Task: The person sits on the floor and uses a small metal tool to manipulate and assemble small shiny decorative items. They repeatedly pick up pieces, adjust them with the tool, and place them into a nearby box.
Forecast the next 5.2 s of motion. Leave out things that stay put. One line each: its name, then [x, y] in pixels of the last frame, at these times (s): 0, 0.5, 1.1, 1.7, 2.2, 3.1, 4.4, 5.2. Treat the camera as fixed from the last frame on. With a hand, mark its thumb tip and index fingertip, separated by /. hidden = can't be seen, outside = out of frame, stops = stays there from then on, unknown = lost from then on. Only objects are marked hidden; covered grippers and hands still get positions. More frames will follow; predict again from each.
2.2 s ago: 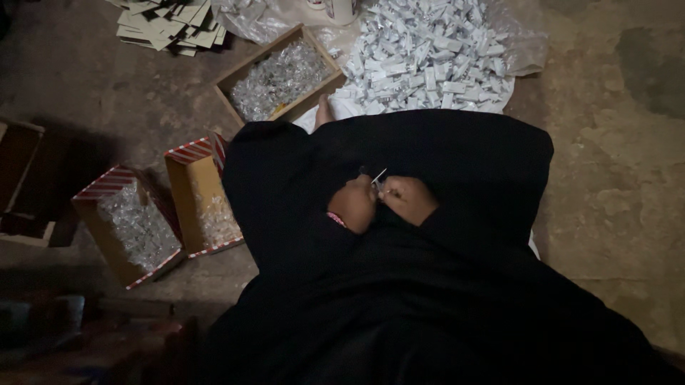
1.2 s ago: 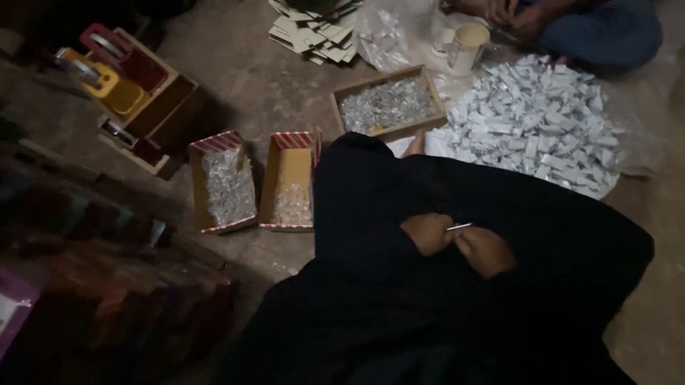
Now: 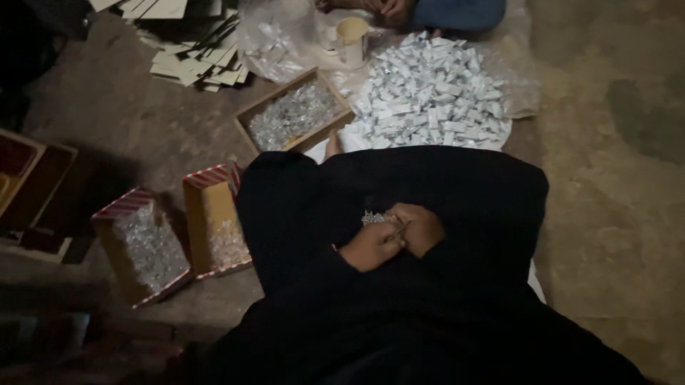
thin metal tool: [397, 232] [371, 205] [388, 215] [392, 219] [385, 209] [383, 208] [351, 195] [378, 203]
left hand: [401, 242]/[400, 244] [374, 219]/[372, 222] [389, 224]/[387, 224] [387, 231]/[386, 229] [385, 222]/[386, 228] [384, 224]/[381, 224] [337, 210]/[329, 215] [379, 216]/[383, 218]
right hand: [393, 221]/[391, 221] [404, 211]/[393, 210] [396, 218]/[392, 222] [393, 221]/[390, 224] [394, 221]/[389, 218] [395, 224]/[389, 220] [389, 255]/[380, 256] [394, 218]/[391, 215]

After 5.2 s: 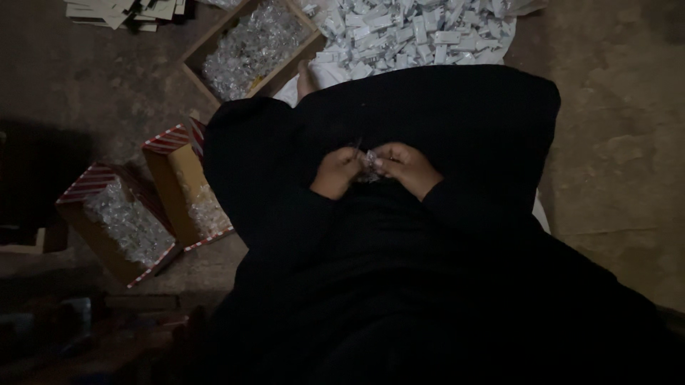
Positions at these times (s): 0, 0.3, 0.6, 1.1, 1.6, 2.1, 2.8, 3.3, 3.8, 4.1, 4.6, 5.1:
thin metal tool: [358, 147] [364, 147] [360, 148] [374, 167] [374, 162] [378, 160] [361, 165] [349, 154] [376, 163] [378, 166] [368, 159] [367, 157]
left hand: [360, 161]/[366, 163] [366, 163]/[369, 163] [369, 164]/[371, 166] [377, 174]/[374, 170] [373, 174]/[370, 169] [371, 170]/[372, 172] [370, 175]/[366, 176] [354, 162]/[350, 164] [373, 173]/[368, 175] [376, 177]/[374, 177] [370, 173]/[370, 175] [372, 171]/[370, 172]
right hand: [377, 161]/[373, 158] [379, 164]/[379, 165] [380, 158]/[377, 162] [377, 167]/[374, 171] [379, 165]/[374, 167] [388, 150]/[382, 154] [377, 168]/[372, 163] [369, 185]/[371, 189] [378, 178]/[376, 181] [380, 178]/[377, 179] [377, 164]/[374, 165] [381, 164]/[379, 165]

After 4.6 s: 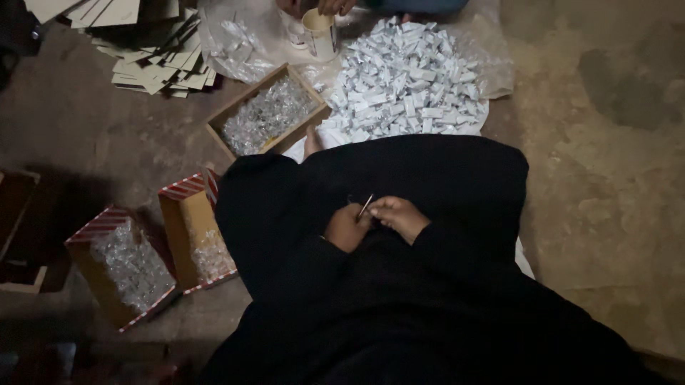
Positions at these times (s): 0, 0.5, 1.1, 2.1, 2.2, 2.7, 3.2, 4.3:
thin metal tool: [365, 205] [364, 204] [370, 206] [352, 193] [364, 199] [356, 184] [365, 193] [377, 204]
small clear plastic piece: hidden hidden hidden [373, 214] [374, 215] [373, 197] [375, 207] [385, 195]
left hand: [367, 218]/[366, 220] [368, 216]/[366, 218] [370, 218]/[366, 222] [358, 207]/[358, 208] [367, 210]/[362, 213] [371, 196]/[371, 198] [371, 207]/[370, 206] [369, 213]/[372, 217]
right hand: [373, 210]/[370, 211] [377, 210]/[375, 211] [373, 215]/[371, 216] [409, 185]/[400, 185] [411, 182]/[402, 183] [390, 197]/[388, 191] [379, 207]/[379, 209] [389, 195]/[383, 197]

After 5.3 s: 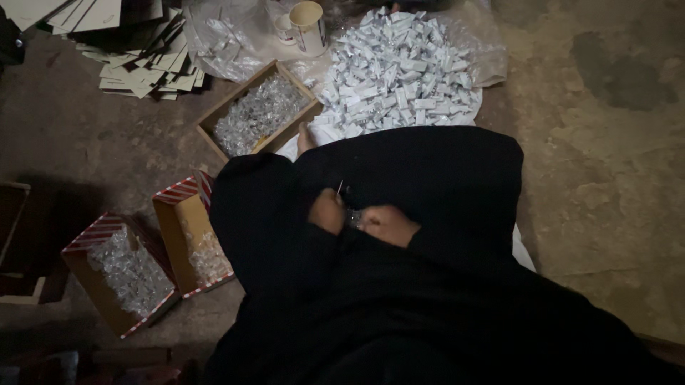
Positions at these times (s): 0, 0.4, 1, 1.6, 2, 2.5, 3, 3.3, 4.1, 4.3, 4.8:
thin metal tool: [339, 189] [363, 196] [364, 203] [359, 199] stops
small clear plastic piece: hidden hidden [368, 207] [380, 190] [367, 206] stops
left hand: [344, 199]/[343, 202] [363, 207]/[358, 208] [364, 212]/[360, 215] [382, 238]/[385, 237] [361, 209]/[363, 209] stops
right hand: [363, 221]/[366, 226] [368, 216]/[370, 218] [371, 207]/[368, 212] [383, 191]/[379, 194] [376, 199]/[374, 201] [369, 206]/[367, 207] stops

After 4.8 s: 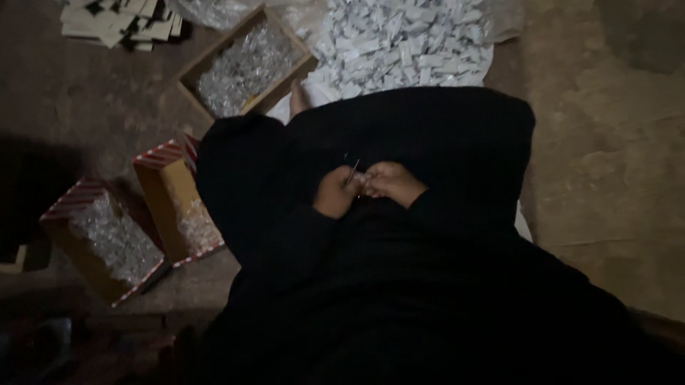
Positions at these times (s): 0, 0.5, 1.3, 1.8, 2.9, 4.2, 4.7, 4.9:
thin metal tool: [354, 169] [364, 175] [360, 172] [364, 172] hidden hidden hidden [325, 165]
left hand: [360, 180]/[359, 182] [366, 188]/[362, 189] [360, 184]/[357, 184] [362, 186]/[360, 187] [167, 183]/[163, 180] [257, 160]/[252, 163] [202, 176]/[196, 172] [312, 173]/[310, 166]
right hand: [367, 178]/[363, 180] [365, 186]/[361, 189] [366, 178]/[363, 185] [366, 183]/[362, 186] [369, 167]/[363, 170] [399, 143]/[381, 149] [395, 144]/[378, 152] [400, 141]/[380, 147]

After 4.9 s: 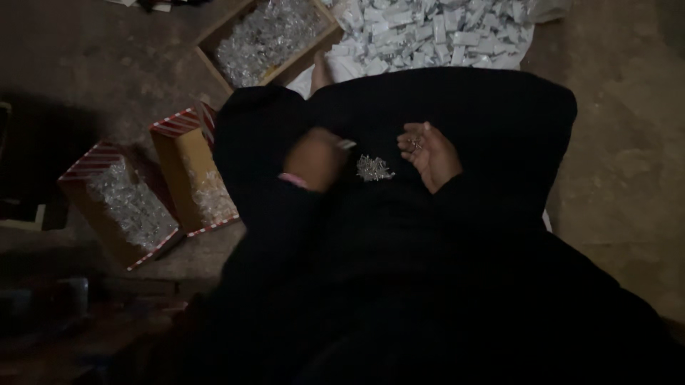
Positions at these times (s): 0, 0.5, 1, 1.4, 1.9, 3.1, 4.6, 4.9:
small clear plastic piece: hidden hidden hidden hidden hidden [367, 151] [377, 165] [377, 159]
left hand: [330, 151]/[328, 144] [375, 151]/[377, 151] [372, 145]/[376, 148] [248, 127]/[250, 123] [230, 142]/[225, 135] [366, 154]/[367, 152] [373, 165]/[372, 162] [371, 158]/[375, 160]
right hand: [426, 122]/[404, 128] [405, 139]/[397, 133] [392, 150]/[386, 152] [394, 146]/[386, 148] [381, 209]/[374, 210] [382, 161]/[383, 161] [380, 165]/[381, 165] [377, 164]/[376, 163]

